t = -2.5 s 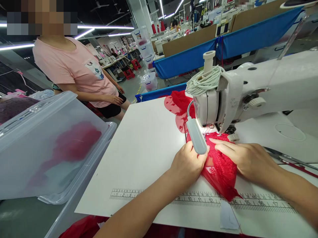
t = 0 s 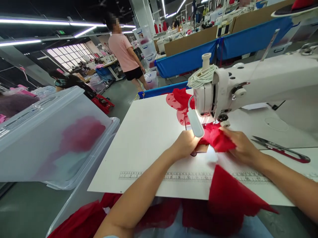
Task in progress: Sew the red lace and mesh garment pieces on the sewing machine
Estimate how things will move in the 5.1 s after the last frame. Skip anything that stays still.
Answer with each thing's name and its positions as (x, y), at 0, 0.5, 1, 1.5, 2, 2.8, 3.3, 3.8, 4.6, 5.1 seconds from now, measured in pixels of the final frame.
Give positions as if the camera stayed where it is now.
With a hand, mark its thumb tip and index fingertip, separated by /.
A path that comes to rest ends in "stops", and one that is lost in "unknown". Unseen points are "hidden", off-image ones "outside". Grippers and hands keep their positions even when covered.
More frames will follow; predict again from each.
red lace and mesh garment piece: (216, 138) (216, 137) (218, 144) (211, 138) (216, 153) (215, 153) (216, 154) (216, 153) (214, 150) (215, 150)
left hand: (199, 138)/(196, 144) (205, 142)/(194, 147) (205, 146)/(199, 151) (210, 150)/(199, 152) (196, 147)/(200, 152) (217, 168)/(208, 148) (218, 171)/(209, 148) (218, 169)/(210, 147) (213, 158)/(208, 142) (220, 168)/(206, 140)
right hand: (220, 142)/(213, 141) (224, 139)/(221, 145) unknown

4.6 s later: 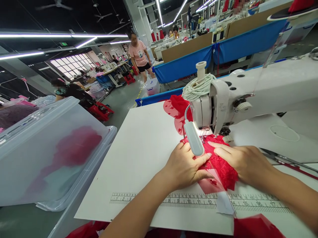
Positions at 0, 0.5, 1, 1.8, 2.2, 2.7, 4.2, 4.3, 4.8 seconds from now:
red lace and mesh garment piece: (218, 165) (218, 166) (218, 167) (216, 162) (216, 160) (215, 158) (234, 184) (233, 184) (220, 155)
left hand: (217, 178)/(209, 155) (226, 192)/(207, 153) (229, 195)/(211, 156) (230, 200)/(209, 156) (229, 198)/(208, 154) (222, 186)/(206, 149) (202, 150)/(210, 149) (202, 151)/(210, 151) (205, 158)/(201, 163)

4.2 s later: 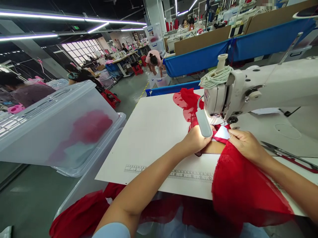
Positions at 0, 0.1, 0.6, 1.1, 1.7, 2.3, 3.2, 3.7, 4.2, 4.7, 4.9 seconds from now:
red lace and mesh garment piece: (233, 165) (232, 165) (223, 142) (218, 141) (218, 141) (217, 138) (226, 166) (226, 163) (225, 160) stops
left hand: (207, 137)/(215, 136) (207, 137)/(214, 138) (209, 144)/(205, 148) (221, 159)/(208, 151) (228, 170)/(211, 148) (223, 164)/(209, 143) (224, 169)/(210, 141) (224, 167)/(209, 140) (230, 170)/(211, 144) (234, 175)/(213, 146) (233, 171)/(214, 143)

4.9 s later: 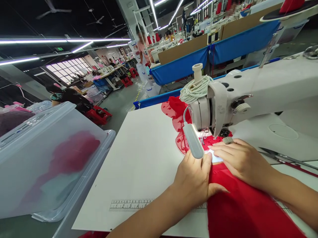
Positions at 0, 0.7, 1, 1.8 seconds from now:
red lace and mesh garment piece: (227, 181) (223, 176) (223, 176) (213, 165)
left hand: (238, 202)/(211, 158) (235, 195)/(208, 149) (231, 190)/(208, 150) (180, 136)/(185, 126)
right hand: (225, 152)/(212, 154) (226, 152)/(210, 151) (226, 152)/(210, 151) (225, 147)/(208, 141)

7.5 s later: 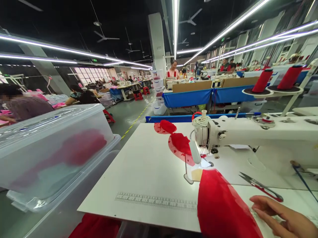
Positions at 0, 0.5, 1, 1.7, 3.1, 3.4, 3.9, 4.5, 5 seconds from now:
red lace and mesh garment piece: (216, 192) (212, 192) (207, 192) (216, 198) (211, 200) (212, 202) (212, 203) (208, 207) (210, 206)

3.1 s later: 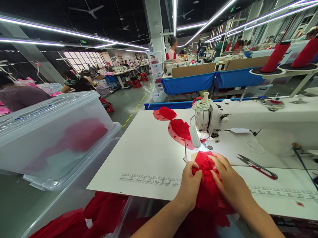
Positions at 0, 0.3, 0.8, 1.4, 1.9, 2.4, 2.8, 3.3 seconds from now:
left hand: (203, 171)/(196, 171) (205, 175)/(202, 173) (197, 172)/(203, 165) (202, 166)/(203, 168) (200, 164)/(203, 160) (200, 164)/(203, 156) (201, 164)/(204, 156) (193, 155)/(195, 158)
right hand: (214, 169)/(207, 158) (214, 180)/(199, 168) (210, 172)/(199, 164) (214, 176)/(202, 170) (206, 158)/(202, 153) (209, 154)/(203, 148) (210, 154)/(203, 151) (208, 154)/(202, 154)

